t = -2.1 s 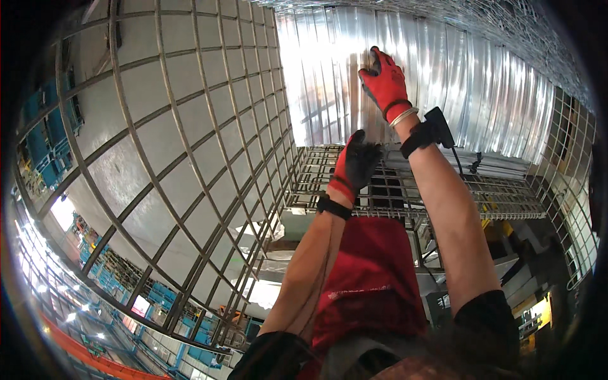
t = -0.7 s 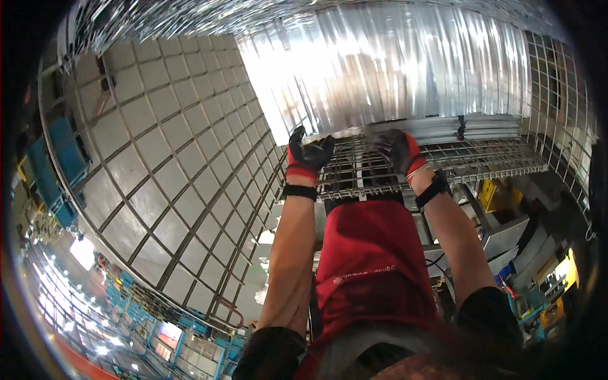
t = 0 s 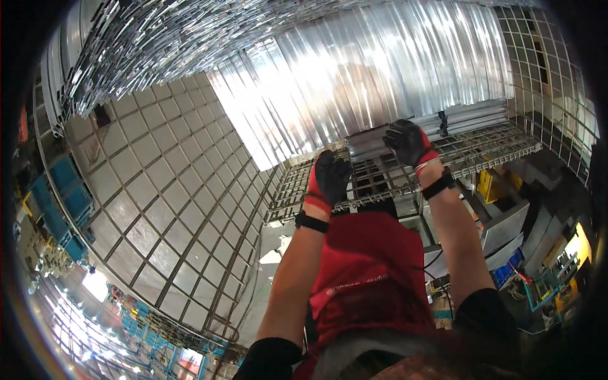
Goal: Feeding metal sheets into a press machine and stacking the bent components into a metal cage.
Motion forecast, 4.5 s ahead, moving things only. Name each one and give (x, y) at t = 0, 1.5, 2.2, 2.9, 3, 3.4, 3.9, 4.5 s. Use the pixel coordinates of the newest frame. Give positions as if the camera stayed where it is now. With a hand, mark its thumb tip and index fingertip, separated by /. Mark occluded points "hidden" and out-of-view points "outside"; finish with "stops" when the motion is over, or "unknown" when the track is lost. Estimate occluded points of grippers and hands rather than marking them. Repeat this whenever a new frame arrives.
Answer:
left hand: (323, 154)/(332, 153) (290, 297)/(297, 283) (385, 309)/(377, 292) (482, 281)/(484, 260) (476, 279)/(477, 261) (483, 279)/(482, 263) (455, 246)/(454, 232) (458, 268)/(461, 246)
right hand: (399, 123)/(392, 125) (335, 305)/(342, 301) unknown

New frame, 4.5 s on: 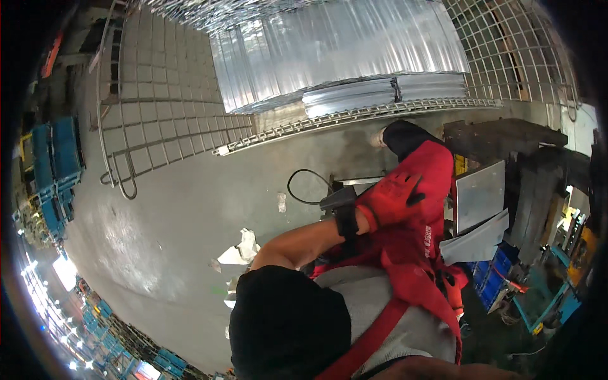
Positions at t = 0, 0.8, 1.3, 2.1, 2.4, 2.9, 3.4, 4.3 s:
flat silver metal strip: hidden hidden (485, 237) (523, 240) (537, 229) (532, 226) (532, 225) (518, 241)
left hand: (421, 203)/(419, 174) (445, 252)/(462, 230) (463, 246)/(461, 234) (504, 250)/(494, 256) (526, 236)/(520, 244) (523, 237)/(515, 241) (523, 238)/(515, 243) (528, 233)/(545, 223)

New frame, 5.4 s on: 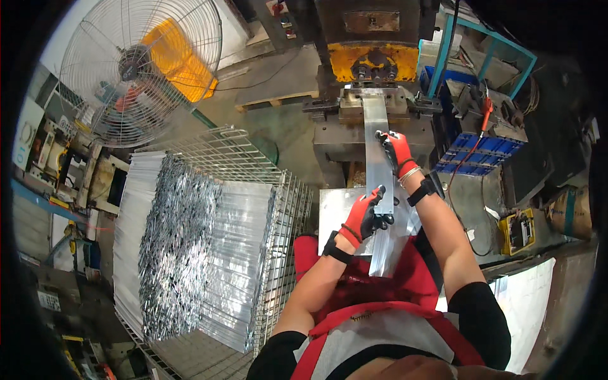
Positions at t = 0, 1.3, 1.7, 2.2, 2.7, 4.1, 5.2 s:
flat silver metal strip: (378, 154) (349, 215) (343, 213) stops
flat silver metal strip: hidden hidden hidden (380, 217) (391, 181) (381, 153) (382, 157)
left hand: (378, 189)/(385, 190) (345, 239)/(339, 242) (386, 259)/(364, 235) (377, 256)/(368, 238) (385, 219)/(396, 223) (378, 187)/(391, 191) (379, 197)/(397, 208)
right hand: (382, 135)/(378, 138) (404, 201)/(398, 194) (426, 215)/(419, 210) (414, 215)/(411, 206) (394, 178)/(393, 178) (385, 146)/(380, 148) (385, 136)/(384, 141)

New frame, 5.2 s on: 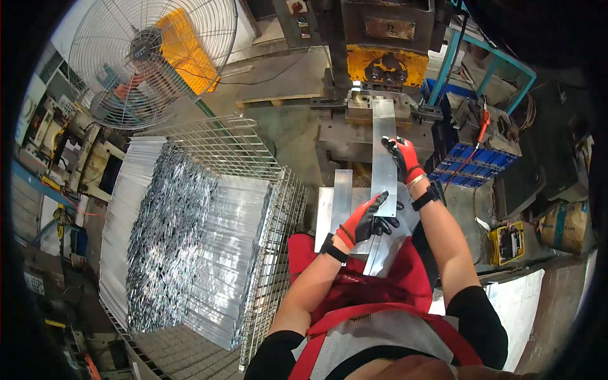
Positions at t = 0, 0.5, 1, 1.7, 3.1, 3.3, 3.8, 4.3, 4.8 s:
flat silver metal strip: (384, 158) (382, 155) (381, 155) (373, 204) (342, 210) stops
flat silver metal strip: hidden hidden hidden hidden (383, 193) (386, 184) (383, 154) (381, 153) (381, 169)
left hand: (380, 194)/(397, 206) (377, 186)/(387, 189) (380, 187)/(389, 188) (371, 241)/(385, 239) (380, 219)/(378, 212) (378, 212)/(380, 207) (381, 181)/(393, 188) (378, 180)/(390, 187) (374, 207)/(377, 205)
right hand: (388, 137)/(386, 142) (386, 136)/(380, 137) (387, 136)/(382, 135) (387, 189)/(372, 188) (411, 187)/(410, 178) (393, 172)/(390, 167) (389, 136)/(386, 138) (388, 135)/(385, 141) (390, 153)/(396, 145)

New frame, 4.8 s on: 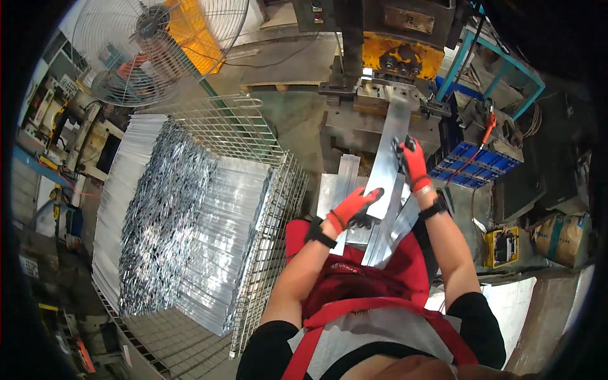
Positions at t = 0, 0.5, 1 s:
flat silver metal strip: (388, 160) (398, 167) (389, 144)
left hand: (378, 197)/(381, 196) (350, 173)/(334, 151) (382, 174)/(399, 184)
right hand: (398, 144)/(404, 137) (404, 170)/(407, 161) (395, 129)/(395, 133)

